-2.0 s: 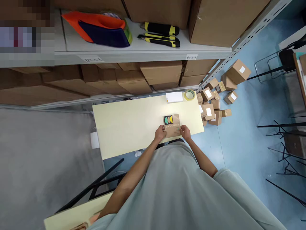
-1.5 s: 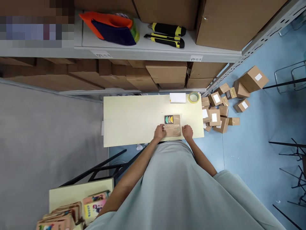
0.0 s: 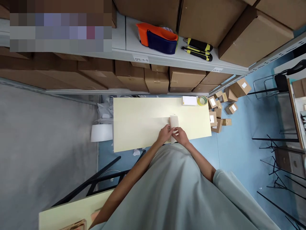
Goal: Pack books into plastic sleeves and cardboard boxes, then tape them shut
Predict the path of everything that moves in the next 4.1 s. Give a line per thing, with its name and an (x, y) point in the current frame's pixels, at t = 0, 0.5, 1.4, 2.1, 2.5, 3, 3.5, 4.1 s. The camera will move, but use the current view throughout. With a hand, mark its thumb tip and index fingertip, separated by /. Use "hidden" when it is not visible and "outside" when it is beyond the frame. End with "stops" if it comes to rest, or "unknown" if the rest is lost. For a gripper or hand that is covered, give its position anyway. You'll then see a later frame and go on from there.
brown book with colorful cover picture: (175, 128) (169, 128) (187, 128) (181, 130) (174, 130) (172, 130) (181, 127) (193, 126)
translucent white foam wrapping sheet: (173, 126) (167, 128) (186, 128) (180, 129) (174, 132) (172, 131) (181, 128) (192, 127)
left hand: (174, 128)/(173, 127) (163, 129)/(162, 130) (179, 129)/(179, 129) (178, 130)/(178, 129) (168, 130)/(169, 129) (164, 131)/(164, 130) unknown
right hand: (172, 134)/(172, 131) (177, 127)/(178, 128) (192, 125)/(195, 128) (180, 130)/(183, 128) (177, 130)/(179, 129) (177, 129)/(180, 129) (185, 127)/(188, 127) (198, 126)/(198, 126)

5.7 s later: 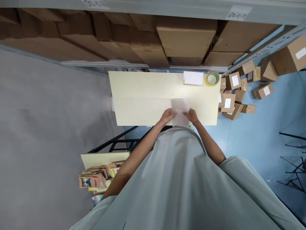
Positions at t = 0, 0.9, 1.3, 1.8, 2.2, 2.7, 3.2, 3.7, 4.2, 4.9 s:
brown book with colorful cover picture: (180, 112) (176, 114) (175, 111) (174, 111) (188, 111) stops
translucent white foam wrapping sheet: (180, 112) (173, 115) (172, 112) (173, 112) (187, 111) stops
black and yellow utility knife: outside outside outside outside outside outside outside outside (193, 23) (185, 126)
left hand: (176, 113)/(174, 110) (173, 116)/(175, 114) (166, 114)/(167, 112) (168, 114)/(168, 112) (184, 115)/(183, 111) (178, 115)/(178, 111) (154, 109)/(156, 109) (150, 108)/(155, 109) (153, 110)/(156, 110) (162, 108)/(164, 106)

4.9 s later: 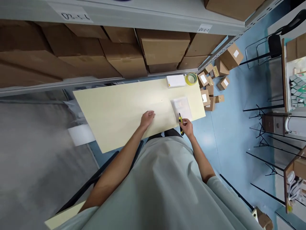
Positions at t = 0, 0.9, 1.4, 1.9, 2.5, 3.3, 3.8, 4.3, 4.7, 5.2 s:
black and yellow utility knife: (181, 123) (169, 106) (169, 107) (172, 113) (176, 125) (182, 56) outside outside stops
left hand: (154, 115)/(154, 113) (164, 102)/(159, 106) unknown
right hand: (180, 123)/(182, 121) (169, 108)/(170, 105) (171, 110)/(170, 105) (174, 115)/(173, 111) (179, 128)/(177, 124) (185, 62)/(183, 53) outside (184, 104)/(189, 101) (182, 107)/(187, 107) (187, 109)/(191, 107)

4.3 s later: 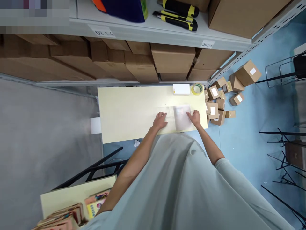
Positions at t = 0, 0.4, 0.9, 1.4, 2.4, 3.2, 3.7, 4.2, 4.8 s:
brown book with colorful cover picture: (183, 118) (183, 118) (187, 118) (194, 116) (126, 121) (121, 122) (123, 120) (127, 115) (132, 124)
translucent white foam wrapping sheet: (182, 118) (182, 118) (186, 118) (193, 116) (126, 123) (121, 122) (124, 120) (127, 115) (133, 123)
left hand: (166, 122)/(166, 113) (166, 121)/(166, 108) (167, 125)/(167, 112) (168, 129)/(168, 119) unknown
right hand: (186, 112)/(192, 110) (184, 115)/(189, 115) (189, 118)/(193, 117) (197, 118)/(200, 113) (138, 122)/(144, 109) (130, 122)/(138, 114) (135, 118)/(138, 114) (124, 121)/(134, 120) (143, 120)/(146, 119)

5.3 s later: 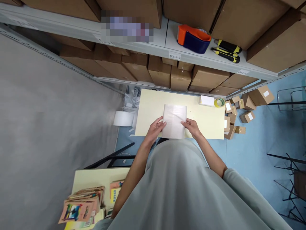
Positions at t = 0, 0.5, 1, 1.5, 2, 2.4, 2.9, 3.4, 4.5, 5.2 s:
brown book with colorful cover picture: (174, 122) (161, 123) (148, 111) (149, 103) stops
translucent white foam wrapping sheet: (174, 122) (161, 123) (148, 111) (149, 103) stops
left hand: (166, 121)/(165, 117) (160, 122)/(163, 123) (143, 110)/(142, 108) (146, 101)/(142, 98) (134, 122)/(133, 118) (121, 178)/(116, 175) outside outside outside outside
right hand: (181, 122)/(181, 121) (162, 124)/(163, 127) (154, 118)/(158, 121) (153, 111)/(155, 113) (162, 115)/(164, 115) (144, 149)/(146, 145) outside/(124, 223) outside outside (158, 187)/(154, 172)

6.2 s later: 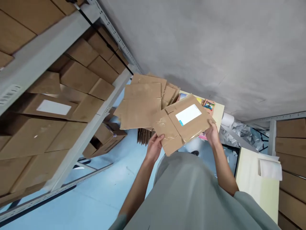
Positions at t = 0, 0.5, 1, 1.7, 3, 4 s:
flattened cardboard box with white label: (184, 123) (127, 104) (130, 95) (166, 104) hidden hidden
plain brown cardboard box: (140, 106) (156, 103) (159, 101) (234, 155) (291, 222) outside
left hand: (162, 135)/(162, 132) (137, 125)/(136, 126) (137, 120)/(135, 123) (218, 129)/(217, 125) (299, 207)/(294, 202) unknown
right hand: (210, 120)/(206, 120) (159, 114)/(158, 113) (173, 110)/(177, 109) (232, 183)/(229, 178) outside outside

